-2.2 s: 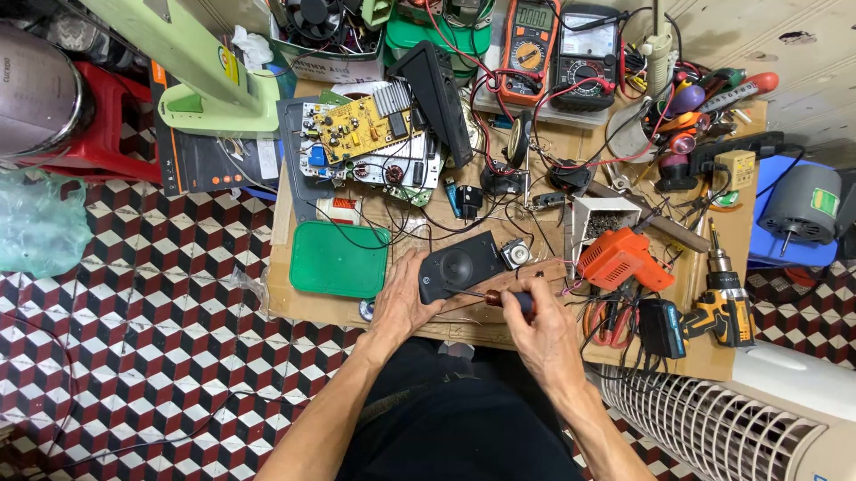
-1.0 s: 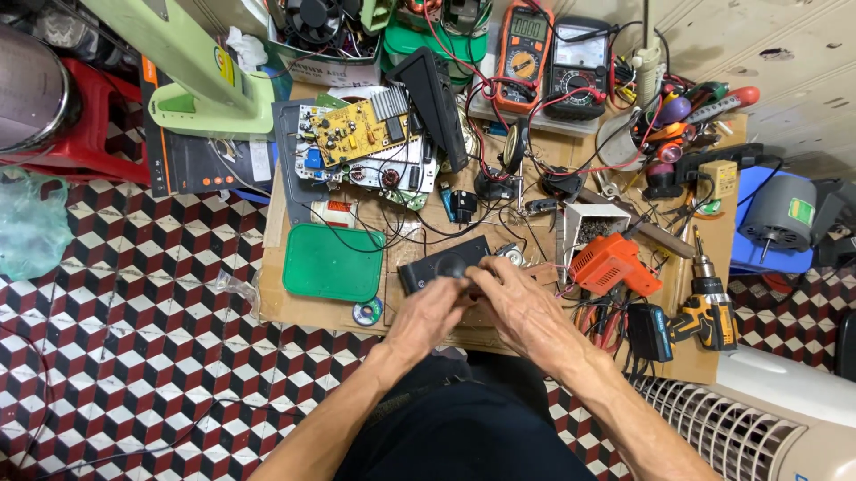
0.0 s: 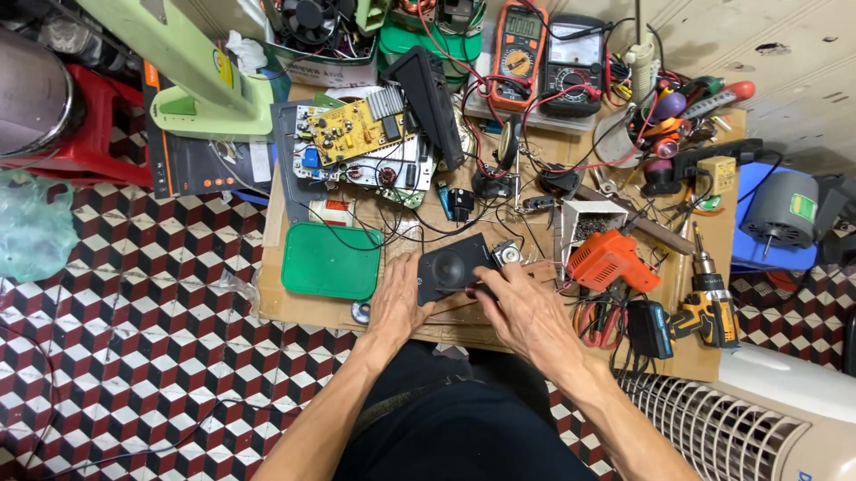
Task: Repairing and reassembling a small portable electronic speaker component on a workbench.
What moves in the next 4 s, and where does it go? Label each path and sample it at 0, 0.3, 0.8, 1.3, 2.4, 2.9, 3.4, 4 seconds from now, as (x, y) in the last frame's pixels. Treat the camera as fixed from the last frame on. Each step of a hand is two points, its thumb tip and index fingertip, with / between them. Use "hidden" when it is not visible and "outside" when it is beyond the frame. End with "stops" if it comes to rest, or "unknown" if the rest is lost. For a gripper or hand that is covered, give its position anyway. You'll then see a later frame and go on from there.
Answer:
dark blue and orange screwdriver: (484, 289) (479, 287) (483, 289) (486, 296) (495, 294) (511, 299) (553, 277) (549, 280)
left hand: (431, 306)/(415, 251) (439, 299)/(429, 257) (448, 297)/(438, 293) (446, 314)/(422, 261) (437, 303)/(417, 256) (437, 301)/(428, 273) (438, 299)/(434, 291) (438, 298)/(434, 289)
right hand: (480, 298)/(481, 275) (480, 287)/(478, 272) (472, 297)/(496, 294) (486, 300)/(491, 284) (492, 301)/(492, 283) (511, 308)/(514, 287) (553, 276)/(562, 272) (550, 278)/(555, 277)

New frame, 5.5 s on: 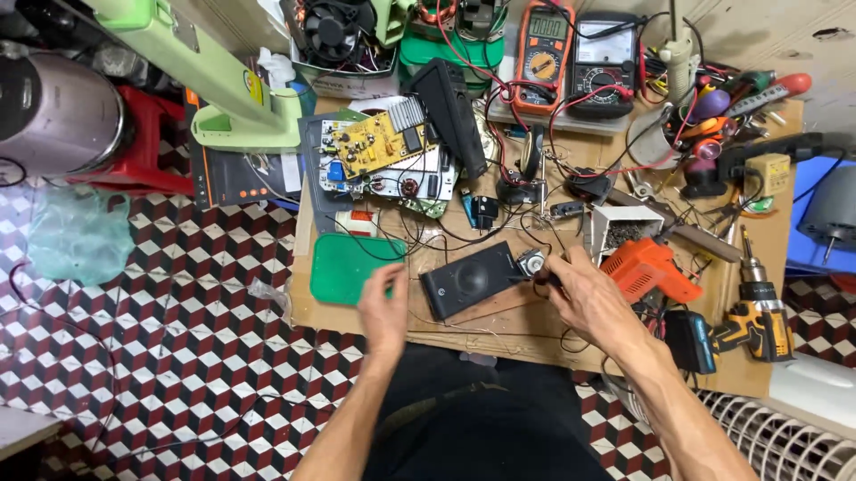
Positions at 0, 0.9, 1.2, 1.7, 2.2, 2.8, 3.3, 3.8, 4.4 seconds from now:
dark blue and orange screwdriver: (546, 277) (555, 275) (555, 273) (564, 275) (553, 270) (575, 285) (587, 289) (590, 286) (564, 274)
left hand: (404, 275)/(397, 266) (521, 287)/(529, 269) (524, 283)/(524, 277) (502, 286)/(501, 267) (517, 308)/(510, 305) (523, 299)/(528, 300) (525, 290)/(528, 286) stops
right hand: (549, 290)/(548, 274) (564, 278)/(566, 255) (556, 277)/(564, 257) (571, 283)/(571, 266) (568, 281)/(566, 256) (587, 294)/(585, 277) (594, 294)/(587, 278) (593, 288)/(590, 274) (580, 286)/(572, 273)

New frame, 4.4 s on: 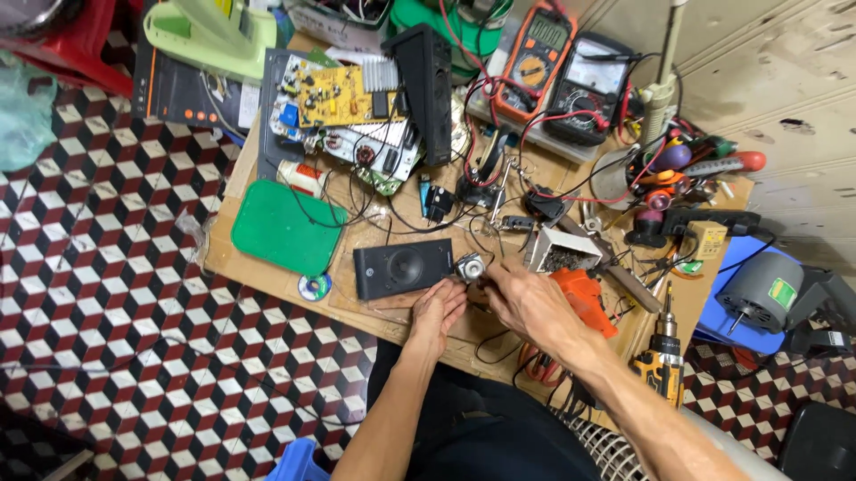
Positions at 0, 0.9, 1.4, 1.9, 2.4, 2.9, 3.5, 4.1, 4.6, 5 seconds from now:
purple-handled screwdriver: (673, 156) (673, 156) (673, 156) (693, 152) (718, 147) (715, 246) (508, 290) (497, 290) (487, 277) (491, 282)
left hand: (446, 284)/(450, 278) (461, 284)/(464, 282) (472, 294)/(466, 277) (431, 283)/(427, 270) (435, 289)/(424, 242) (424, 297)/(416, 243) (424, 289)/(412, 235) stops
right hand: (493, 294)/(491, 279) (606, 342)/(601, 338) (695, 252)/(729, 224) (681, 171)/(679, 137) (730, 156)/(741, 128) (721, 272)/(744, 240) (512, 301)/(519, 281) (496, 300)/(505, 280) (492, 272)/(485, 276) (495, 280)/(484, 278)

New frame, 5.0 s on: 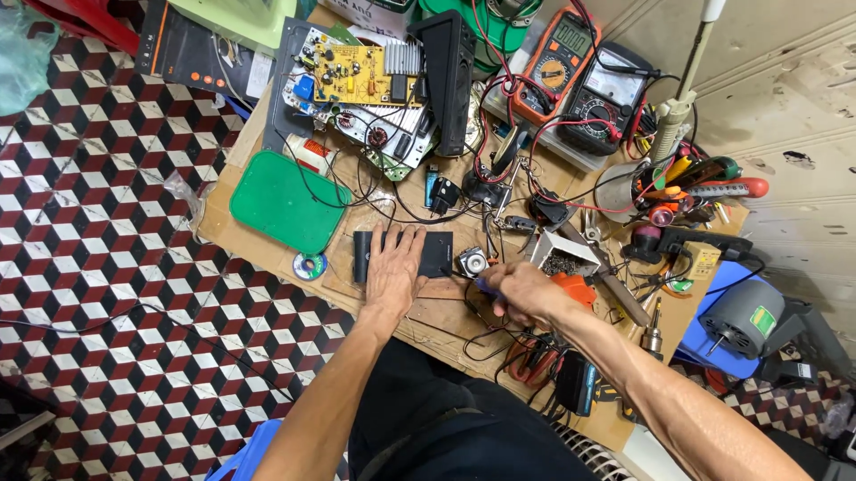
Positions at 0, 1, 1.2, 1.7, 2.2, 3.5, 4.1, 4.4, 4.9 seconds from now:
black speaker front panel with driver: (403, 254) (405, 257) (406, 258) (400, 256) (399, 256) (395, 247) (418, 252) (420, 253) (402, 236)
purple-handled screwdriver: (487, 282) (490, 279) (488, 283) (487, 284) (503, 305) hidden hidden hidden hidden
left hand: (424, 280)/(420, 225) (425, 282)/(421, 227) (424, 283)/(422, 228) (427, 283)/(429, 230) (429, 282)/(428, 229) (340, 285)/(357, 213) (378, 271)/(382, 248) (376, 274)/(380, 251) (368, 261)/(366, 233)
right hand: (492, 280)/(480, 277) (485, 275)/(490, 254) (491, 291)/(488, 261) (485, 294)/(491, 278) (507, 318)/(504, 298) (447, 256)/(444, 253) (403, 262)/(394, 255) (403, 268)/(394, 262) (404, 284)/(389, 271)

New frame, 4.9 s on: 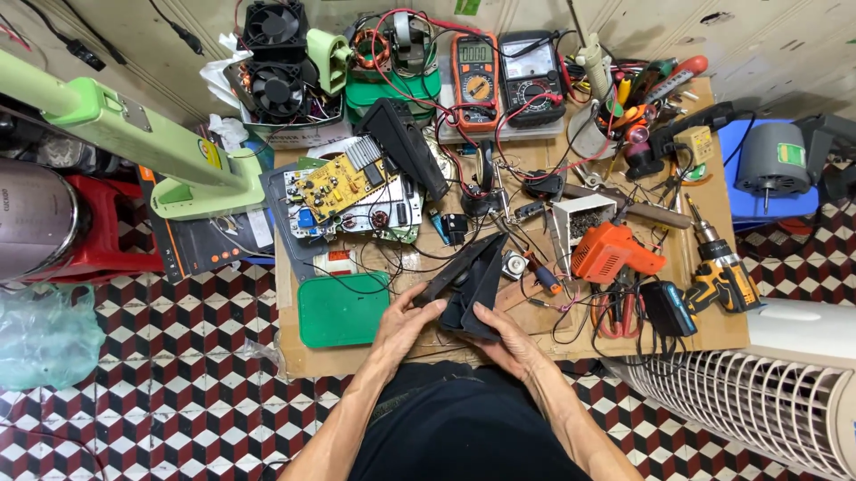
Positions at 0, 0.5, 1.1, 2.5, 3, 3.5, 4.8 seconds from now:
black speaker front panel with driver: (451, 271) (438, 272) (440, 286) (478, 295) (480, 292) stops
black speaker rear housing: (477, 290) (485, 297) (493, 305) (478, 334) stops
left hand: (442, 305)/(423, 287) (410, 289)/(420, 297) (410, 317)/(425, 323) (444, 348)/(426, 287) (443, 345)/(432, 283) (440, 343)/(447, 286) (469, 329)/(457, 263)
right hand: (480, 305)/(460, 304) (503, 313)/(482, 310) (515, 326)/(494, 319) (543, 275)/(524, 271) (527, 287)/(522, 274) (528, 286)/(524, 272) (537, 281)/(522, 272)

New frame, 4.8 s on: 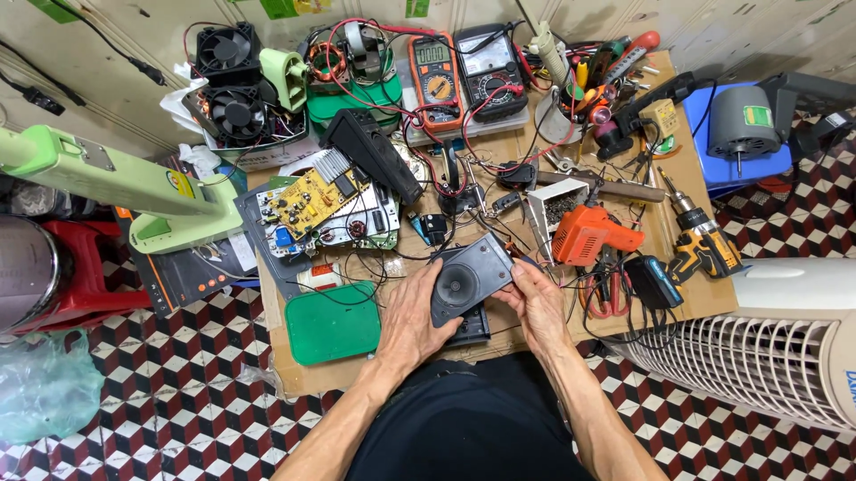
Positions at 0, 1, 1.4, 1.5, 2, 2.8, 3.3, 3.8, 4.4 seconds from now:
black speaker front panel with driver: (465, 281) (424, 275) (414, 277) (412, 280) (403, 298) (417, 301) (424, 298) (430, 300) (439, 300)
black speaker rear housing: (467, 325) (476, 286) (479, 265) (492, 252) (501, 242) (470, 212) (461, 209) (460, 209) (469, 222)
left hand: (457, 323)/(436, 259) (402, 283)/(426, 287) (407, 291)/(422, 282) (412, 302)/(420, 286) (410, 325)/(408, 301) (432, 326)/(421, 304) (433, 324)/(426, 302) (431, 327)/(423, 304) (428, 332)/(417, 308)
right hand: (519, 268)/(504, 260) (508, 317)/(516, 301) (505, 308)/(516, 308) (498, 305)/(507, 305) (482, 298)/(492, 277) (466, 260)/(480, 251) (467, 264)/(485, 246) (462, 264)/(486, 235) (495, 326)/(498, 313)

